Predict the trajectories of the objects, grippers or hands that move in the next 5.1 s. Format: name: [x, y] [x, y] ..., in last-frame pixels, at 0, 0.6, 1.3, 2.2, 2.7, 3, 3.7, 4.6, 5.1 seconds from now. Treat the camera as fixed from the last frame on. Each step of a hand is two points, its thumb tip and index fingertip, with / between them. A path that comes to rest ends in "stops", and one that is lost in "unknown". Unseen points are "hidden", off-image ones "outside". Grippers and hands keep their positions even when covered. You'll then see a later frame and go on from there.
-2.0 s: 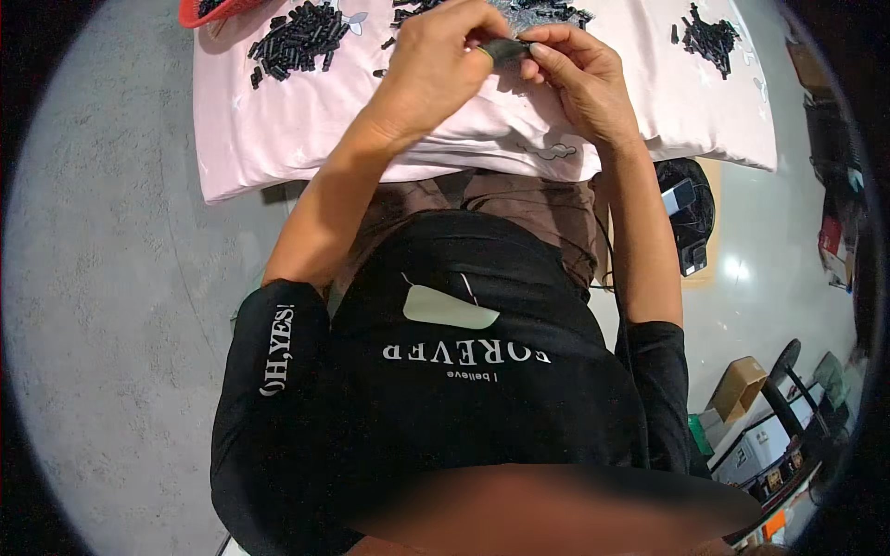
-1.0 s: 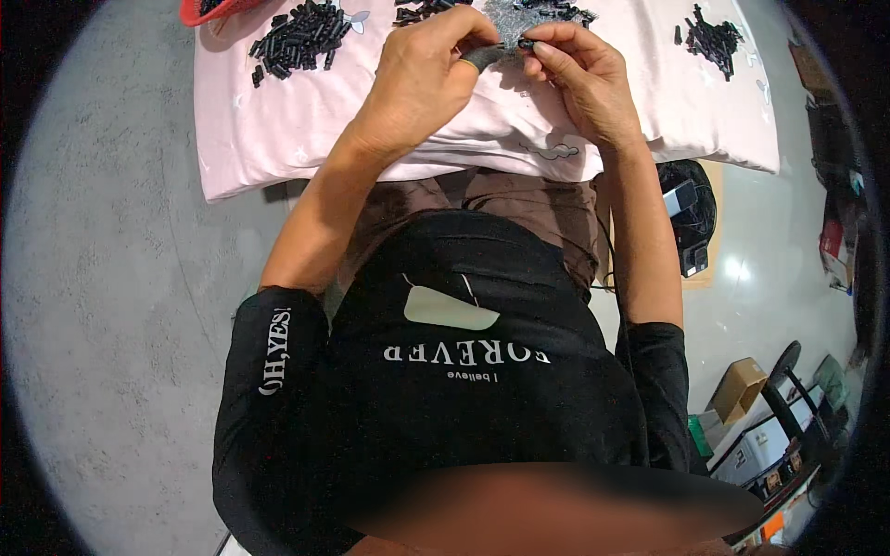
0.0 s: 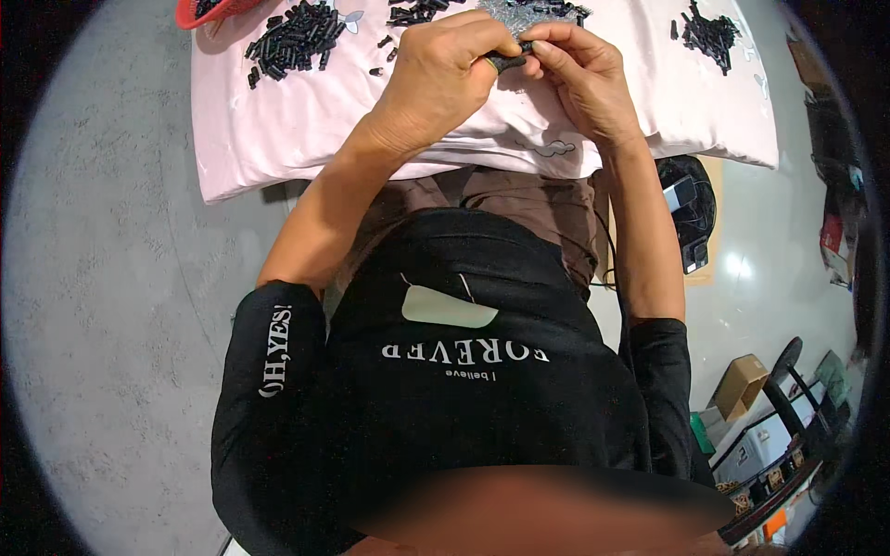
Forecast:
left hand: [496, 51]/[513, 46] [502, 54]/[565, 27] [497, 61]/[548, 33] [411, 32]/[423, 26] [424, 6]/outside [422, 7]/[433, 2] [464, 40]/[482, 24] [468, 68]/[489, 60] [464, 53]/[486, 38]
right hand: [542, 47]/[525, 34] [559, 57]/[552, 11] [532, 45]/[525, 3] [546, 38]/[530, 19] [549, 36]/[530, 17] [549, 37]/[529, 18] [537, 42]/[526, 28] [544, 33]/[542, 23] [551, 36]/[535, 21]

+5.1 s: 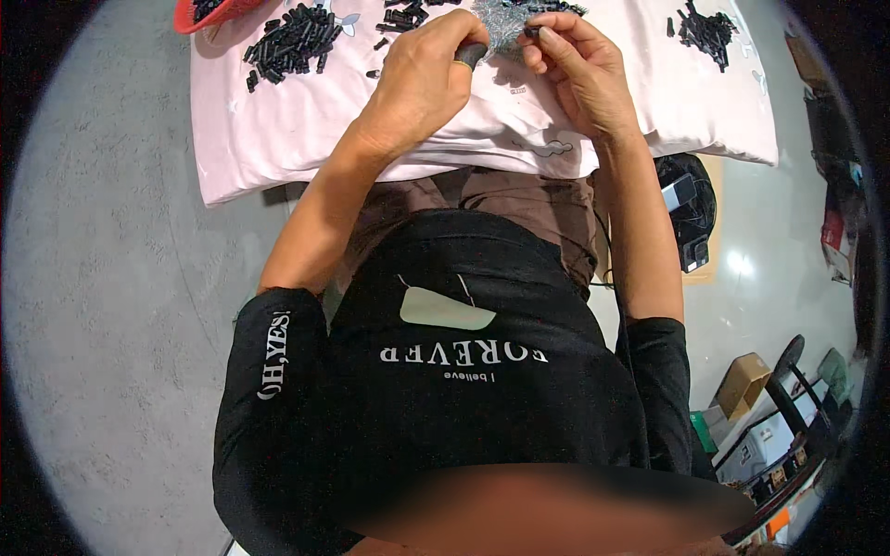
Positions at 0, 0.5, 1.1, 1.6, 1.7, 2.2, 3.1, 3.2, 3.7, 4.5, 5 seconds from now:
small black plastic housing: [531, 32] [536, 33] [540, 28] [536, 31] [535, 32] [528, 34] [512, 46] [511, 47] [514, 43] [517, 42] [526, 37]
left hand: [460, 54]/[482, 39] [480, 43]/[495, 30] [432, 45]/[449, 29] [400, 50]/[415, 33] [378, 48]/[392, 31] [401, 60]/[426, 41] [481, 58]/[499, 42] [487, 51]/[497, 42] [494, 56]/[504, 41] [467, 26]/[479, 16] [413, 34]/[424, 29]
right hand: [547, 35]/[531, 21] [552, 31]/[533, 19] [557, 40]/[547, 21] [551, 33]/[536, 20] [552, 34]/[536, 21] [544, 37]/[532, 25] [524, 48]/[511, 37] [524, 48]/[512, 37] [528, 45]/[512, 34] [529, 42]/[512, 35] [540, 37]/[521, 29]

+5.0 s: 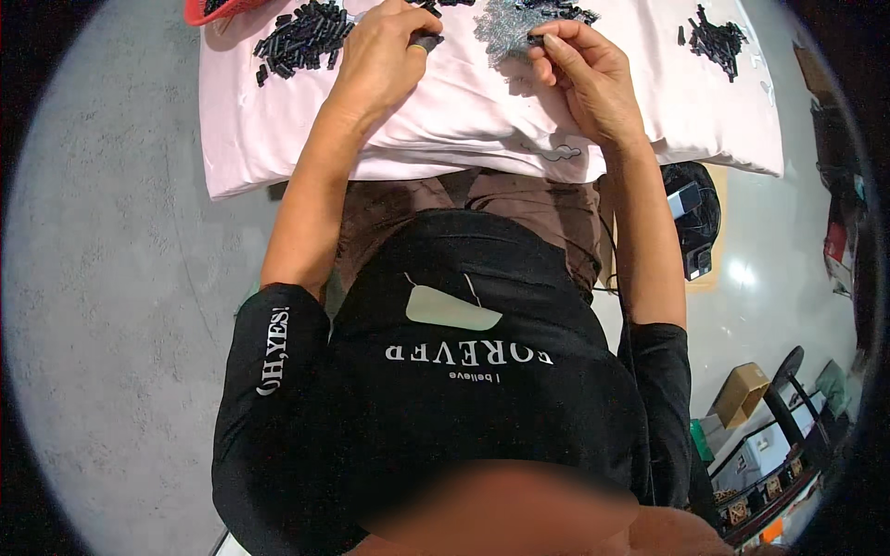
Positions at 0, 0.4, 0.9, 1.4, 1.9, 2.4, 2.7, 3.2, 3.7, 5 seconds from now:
small black plastic housing: [537, 40] [534, 41] [533, 40] [534, 39] [534, 42] [531, 46] stops
small black plastic sleeve: hidden [461, 28] [509, 26] [525, 40] [521, 43] [523, 49] [523, 52] [523, 61] [525, 65] [521, 59]
left hand: [424, 33]/[435, 29] [447, 33]/[466, 19] [501, 36]/[508, 22] [524, 50]/[532, 42] [506, 55]/[519, 43] [503, 58]/[519, 44] [508, 62]/[522, 45] [522, 68]/[534, 44] [542, 80]/[545, 52] [512, 63]/[528, 38]

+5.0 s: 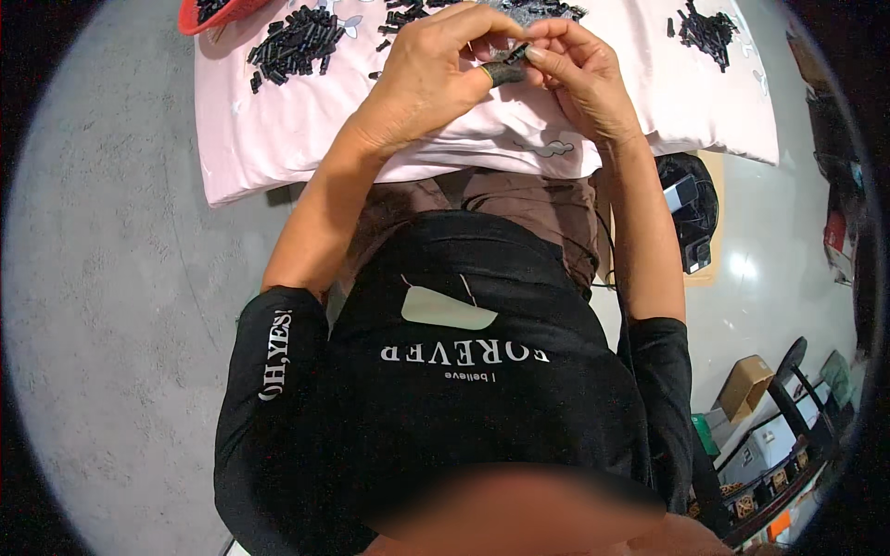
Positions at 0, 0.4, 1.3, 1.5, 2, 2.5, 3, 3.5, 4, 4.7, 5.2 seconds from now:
small black plastic sleeve: hidden hidden hidden hidden hidden hidden [486, 35] [522, 48] [521, 46] stops
left hand: [500, 62]/[516, 37] [506, 66]/[539, 38] [339, 24]/[340, 6] [301, 36]/[295, 25] [397, 30]/[400, 20] [404, 38]/[412, 32] [464, 37]/[475, 32] [455, 59]/[482, 50] [449, 65]/[474, 54] [476, 49]/[483, 40] [432, 50]/[451, 39]

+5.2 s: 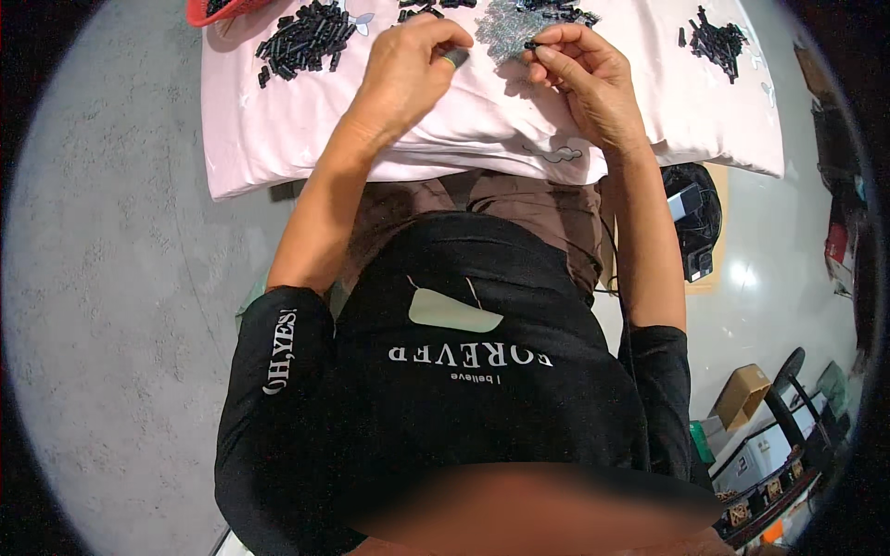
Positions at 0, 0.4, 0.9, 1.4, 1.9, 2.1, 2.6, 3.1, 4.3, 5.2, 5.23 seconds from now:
small black plastic sleeve: [530, 46] [522, 51] [491, 75] [495, 78] [495, 78] [495, 78] [495, 78] [495, 78] [493, 77] [523, 53] [522, 54]
left hand: [445, 50]/[464, 40] [454, 1]/outside [447, 21]/[457, 20] [496, 37]/[505, 29] [471, 32]/[481, 29] [431, 53]/[454, 42] [427, 63]/[453, 48] [465, 55]/[484, 43] [477, 75]/[499, 63] [524, 64]/[526, 58] [524, 67]/[527, 61]
right hand: [545, 52]/[538, 38] [535, 56]/[526, 44] [499, 83]/[499, 73] [520, 64]/[516, 50] [535, 54]/[527, 41] [540, 51]/[531, 39] [543, 47]/[530, 40] [542, 47]/[528, 40] [547, 48]/[532, 39] stops

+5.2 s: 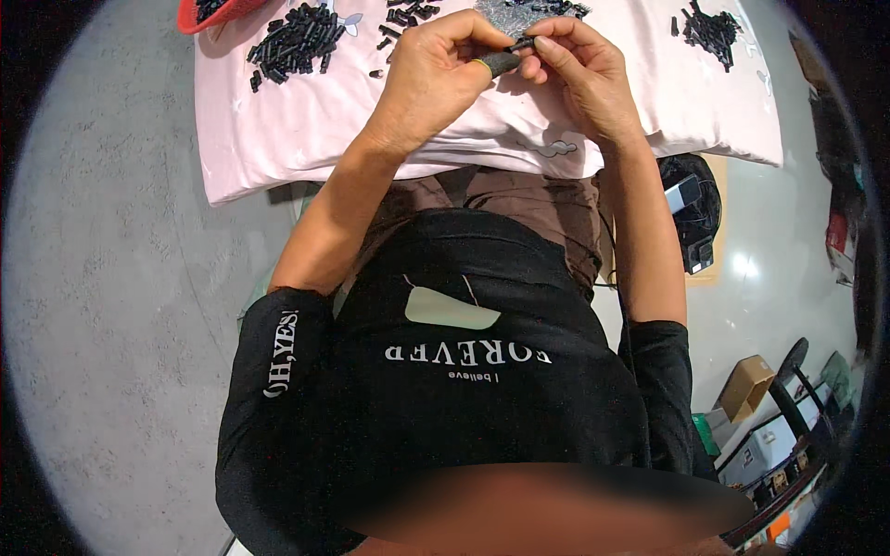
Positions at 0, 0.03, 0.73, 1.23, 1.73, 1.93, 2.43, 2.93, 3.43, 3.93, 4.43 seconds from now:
small black plastic housing: [526, 42] [525, 42] [526, 42] [528, 44] [528, 44] [529, 44] [537, 44] [533, 49] [540, 58] [516, 51] hidden
left hand: [515, 58]/[517, 51] [515, 61]/[517, 55] [490, 59]/[510, 38] [495, 61]/[512, 44] [496, 62]/[517, 50] [517, 59]/[523, 58] [504, 48]/[525, 46] [502, 57]/[541, 29] [506, 63]/[559, 40] [479, 58]/[509, 33] [323, 29]/[331, 11]
right hand: [541, 41]/[527, 32] [541, 41]/[526, 32] [540, 43]/[526, 33] [540, 43]/[526, 33] [541, 44]/[526, 34] [543, 43]/[528, 33] [547, 42]/[535, 30] [544, 42]/[538, 22] [549, 50]/[547, 14] [540, 51]/[536, 18] [549, 44]/[535, 26]

